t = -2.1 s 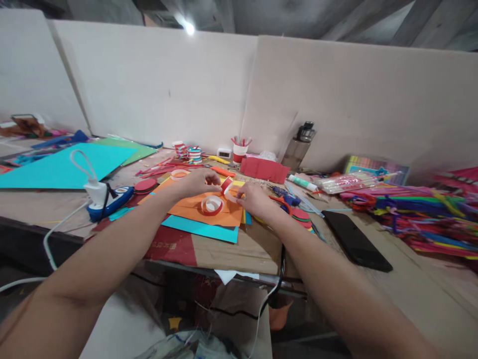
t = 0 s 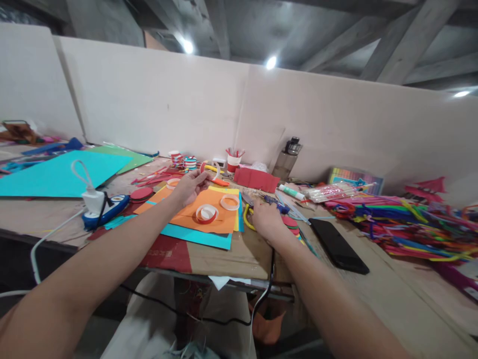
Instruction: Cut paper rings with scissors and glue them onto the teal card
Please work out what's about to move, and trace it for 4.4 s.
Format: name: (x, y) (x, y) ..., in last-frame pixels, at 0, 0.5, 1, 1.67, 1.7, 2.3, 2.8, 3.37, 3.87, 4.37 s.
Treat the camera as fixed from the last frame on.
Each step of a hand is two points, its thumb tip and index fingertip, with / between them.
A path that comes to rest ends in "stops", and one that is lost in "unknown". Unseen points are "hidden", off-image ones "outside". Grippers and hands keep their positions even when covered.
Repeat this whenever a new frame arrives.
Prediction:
red and white paper cup ring: (210, 172) (224, 173) (233, 187) (224, 186) (220, 184) (224, 191) (228, 191) (229, 195) (208, 174) (208, 174)
scissors with yellow and red handles: (250, 208) hidden hidden (254, 182) (255, 183) (251, 187) (240, 191) (244, 191) (231, 199) (230, 198)
left hand: (210, 172)/(207, 176) (226, 182)/(223, 183) (231, 181)/(234, 182) (233, 187)/(224, 190) (232, 185)/(223, 189) (225, 186)/(221, 191) (224, 188)/(221, 191) (238, 193)/(231, 192) (215, 171)/(211, 173) (215, 171)/(212, 174)

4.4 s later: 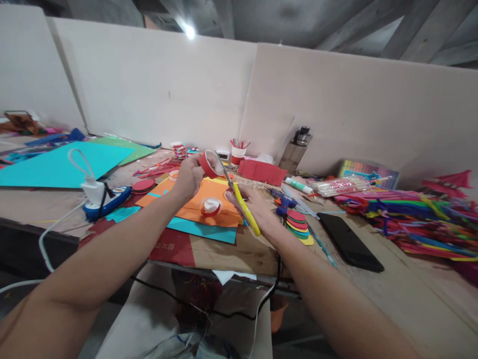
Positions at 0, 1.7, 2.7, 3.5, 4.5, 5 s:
right hand: (225, 195)/(227, 196) (225, 197)/(228, 201) stops

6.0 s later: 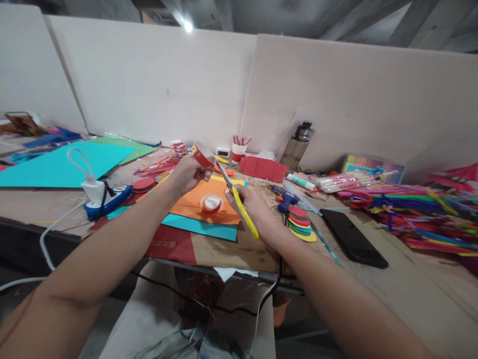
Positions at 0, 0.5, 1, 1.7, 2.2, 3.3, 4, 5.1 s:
red and white paper cup ring: (202, 158) (214, 154) (208, 161) (207, 160) (209, 164) (208, 164) stops
left hand: (215, 161)/(210, 161) (224, 153)/(218, 157) (219, 154)/(214, 161) (216, 153)/(212, 159) (222, 160)/(217, 163) (220, 160)/(217, 164) (219, 157)/(217, 163) (214, 154)/(211, 158)
right hand: (226, 195)/(230, 202) (233, 191)/(235, 195) (237, 195)/(233, 197) (236, 197)/(234, 194) (236, 197)/(233, 189) (235, 194)/(233, 192) (236, 196)/(234, 189) (237, 198)/(234, 188)

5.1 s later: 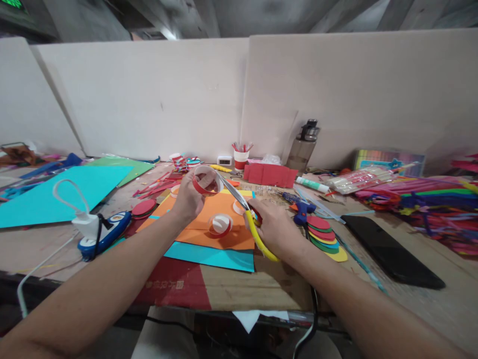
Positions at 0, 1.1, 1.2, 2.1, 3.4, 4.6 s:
left hand: (217, 172)/(214, 176) (223, 176)/(220, 185) stops

